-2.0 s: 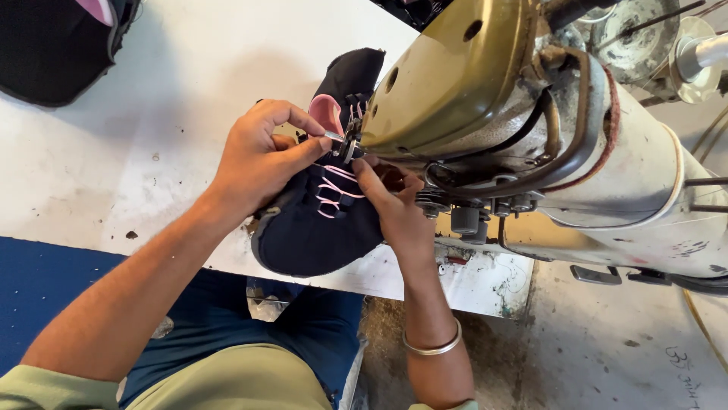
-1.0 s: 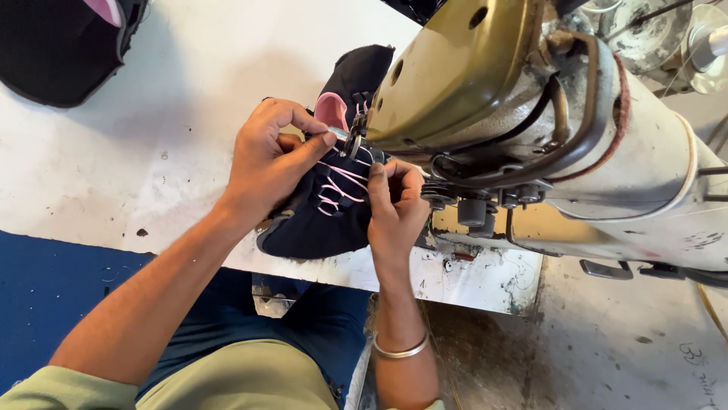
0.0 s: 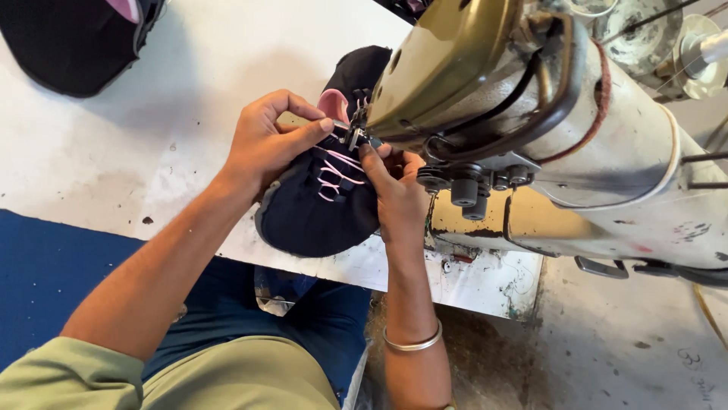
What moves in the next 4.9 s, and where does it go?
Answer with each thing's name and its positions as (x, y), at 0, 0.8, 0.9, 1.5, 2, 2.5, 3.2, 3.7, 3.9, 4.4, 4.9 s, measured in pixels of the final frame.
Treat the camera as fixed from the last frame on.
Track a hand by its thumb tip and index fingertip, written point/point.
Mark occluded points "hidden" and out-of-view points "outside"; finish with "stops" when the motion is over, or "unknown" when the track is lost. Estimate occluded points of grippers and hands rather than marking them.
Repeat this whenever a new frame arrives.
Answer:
black shoe upper with pink lining and laces: (355, 80) (355, 80) (355, 80) (354, 100) (363, 57) (376, 4) hidden hidden hidden hidden hidden
black shoe upper with pink lining and laces: (318, 205) (330, 203) (331, 202) (331, 204) (331, 204) (331, 204) (334, 200) (301, 262) (294, 274) (269, 301) (292, 313)
black-handled scissors: hidden hidden hidden hidden (418, 245) (405, 213) (370, 215) stops
left hand: (325, 123)/(317, 117) (330, 126)/(317, 127) (329, 128)/(320, 127) (354, 111)/(334, 90) (386, 101)/(392, 75) (359, 35)/(309, 16) (330, 168)/(325, 106) (286, 272)/(287, 229) (287, 277)/(289, 243) (276, 267)/(291, 252) (292, 269)/(311, 266)
right hand: (367, 149)/(374, 153) (376, 149)/(375, 148) (384, 155)/(383, 153) (388, 216)/(403, 213) (419, 254)/(389, 262) (395, 206)/(394, 214) outside (723, 265)/outside (362, 248)/(367, 237) (308, 264)/(316, 252) (336, 277)/(335, 272)

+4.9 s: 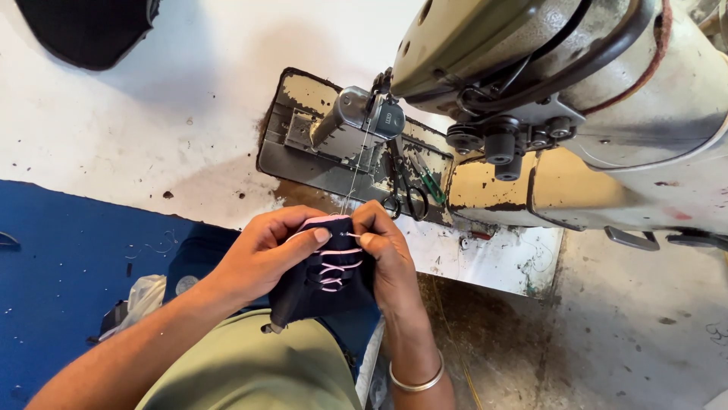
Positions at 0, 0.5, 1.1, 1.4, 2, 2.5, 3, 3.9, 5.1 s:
black shoe upper with pink lining and laces: (324, 273) (326, 268) (420, 189) (404, 139) (379, 62) stops
black shoe upper with pink lining and laces: (85, 23) (85, 23) (85, 23) (85, 23) outside (189, 75) (260, 159) (272, 237) (281, 235)
black-handled scissors: (402, 182) (402, 182) (402, 182) (402, 182) (401, 167) (407, 181) stops
left hand: (322, 234)/(339, 231) (319, 227)/(337, 222) (317, 208)/(324, 188) (290, 189)/(299, 182) outside (207, 101)/(200, 70) (243, 219)/(249, 230) (266, 255)/(283, 227) (286, 291)/(270, 207)
right hand: (364, 242)/(362, 239) (368, 235)/(365, 234) (447, 203)/(470, 174) (474, 104)/(500, 80) (395, 197)/(398, 191) (327, 256)/(330, 245) (323, 235)/(332, 218) (324, 241)/(327, 232) (320, 271)/(321, 257)

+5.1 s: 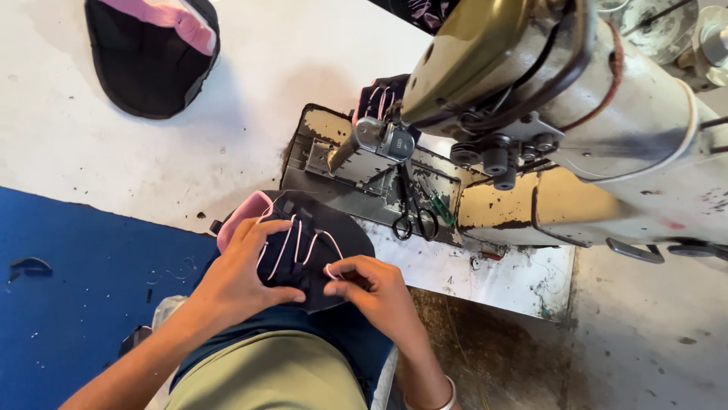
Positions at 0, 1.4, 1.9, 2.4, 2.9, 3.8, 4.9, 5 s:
black shoe upper with pink lining and laces: (296, 253) (306, 267) (310, 259) (304, 272) (309, 274) (321, 242) (341, 305) (354, 330)
left hand: (301, 300)/(288, 222) (296, 277)/(290, 215) (295, 285)/(296, 236) (304, 260)/(299, 246) (305, 260)/(299, 249) unknown
right hand: (333, 283)/(333, 270) (374, 235)/(372, 234) (364, 240)/(360, 235) (342, 272)/(342, 264) (334, 270)/(333, 264) (343, 235)/(348, 231) (352, 303)/(352, 293) (354, 297)/(354, 288)

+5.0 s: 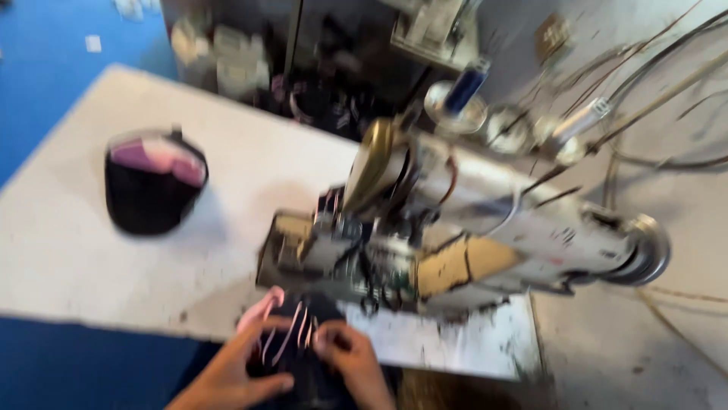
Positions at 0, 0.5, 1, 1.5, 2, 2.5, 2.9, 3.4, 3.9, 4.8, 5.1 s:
black shoe upper with pink lining and laces: (293, 342) (295, 327) (294, 326) (289, 318) (296, 309) (290, 321) (283, 333) (290, 337) (284, 365) (286, 385) (294, 396)
left hand: (287, 377)/(291, 326) (281, 365)/(290, 310) (281, 364)/(290, 313) (279, 331)/(275, 283) (287, 339)/(285, 307) (275, 318)/(282, 303) (282, 325)/(283, 317) (289, 338)/(273, 314) (278, 340)/(291, 300) (287, 338)/(287, 317) (294, 349)/(302, 325)
right hand: (319, 347)/(319, 338) (306, 342)/(306, 334) (293, 356)/(289, 342) (311, 313)/(312, 308) (317, 302)/(314, 298) (298, 318)/(300, 310) (293, 326)/(299, 314) (323, 306)/(326, 303) (302, 327)/(301, 319) (299, 338)/(300, 325) (308, 344)/(306, 319)

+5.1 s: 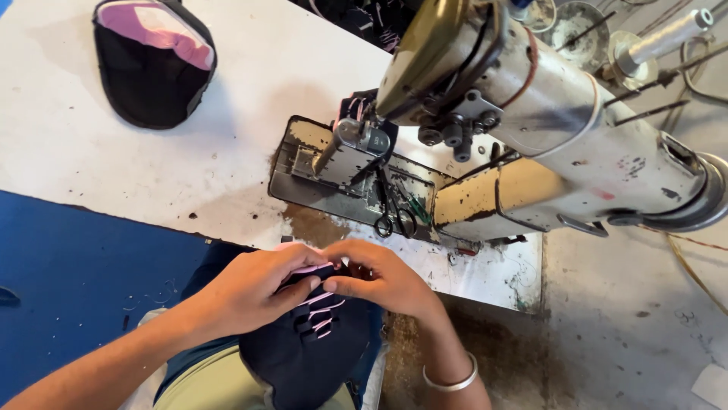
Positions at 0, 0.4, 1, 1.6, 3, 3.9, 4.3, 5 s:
black shoe upper with pink lining and laces: (309, 330) (326, 300) (335, 223) (334, 217) (332, 218) (336, 219) (334, 219) (344, 210)
left hand: (311, 285)/(321, 262) (325, 254)/(335, 233) (349, 153)/(346, 135) (346, 148)/(346, 143) (341, 149)/(341, 144) (339, 147)/(340, 142) (342, 147)/(344, 142) (344, 143)/(347, 137)
right hand: (329, 282)/(326, 256) (346, 250)/(351, 250) (364, 167)/(378, 179) (368, 156)/(372, 146) (364, 165)/(366, 149) (367, 153)/(369, 144) (367, 159)/(372, 146) (495, 232)/(525, 238)

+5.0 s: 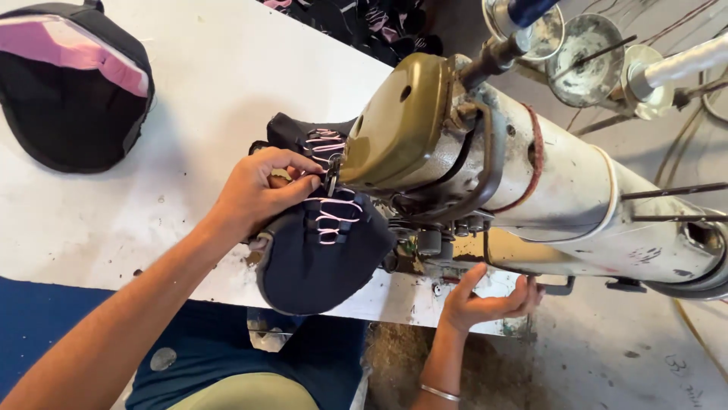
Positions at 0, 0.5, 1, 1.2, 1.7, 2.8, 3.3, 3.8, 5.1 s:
black shoe upper with pink lining and laces: (322, 248) (323, 248) (319, 248) (324, 250) (327, 255) (327, 255) (332, 241) (371, 255) (351, 142)
black shoe upper with pink lining and laces: (75, 89) (75, 89) (75, 89) (75, 89) (75, 89) (75, 89) (75, 89) (75, 89) (100, 71)
left hand: (312, 185)/(316, 174) (315, 181)/(318, 173) (310, 177)/(313, 167) (313, 182)/(315, 173) (294, 148)/(282, 156) (319, 152)/(272, 82) (311, 226)/(286, 155) (353, 271)/(330, 254) (134, 122)/(118, 114)
right hand: (494, 268)/(528, 279) (498, 268)/(529, 284) (514, 261)/(542, 276) (494, 265)/(521, 277) (370, 268)/(385, 255) (390, 255)/(397, 245) outside outside (339, 297)/(345, 293)

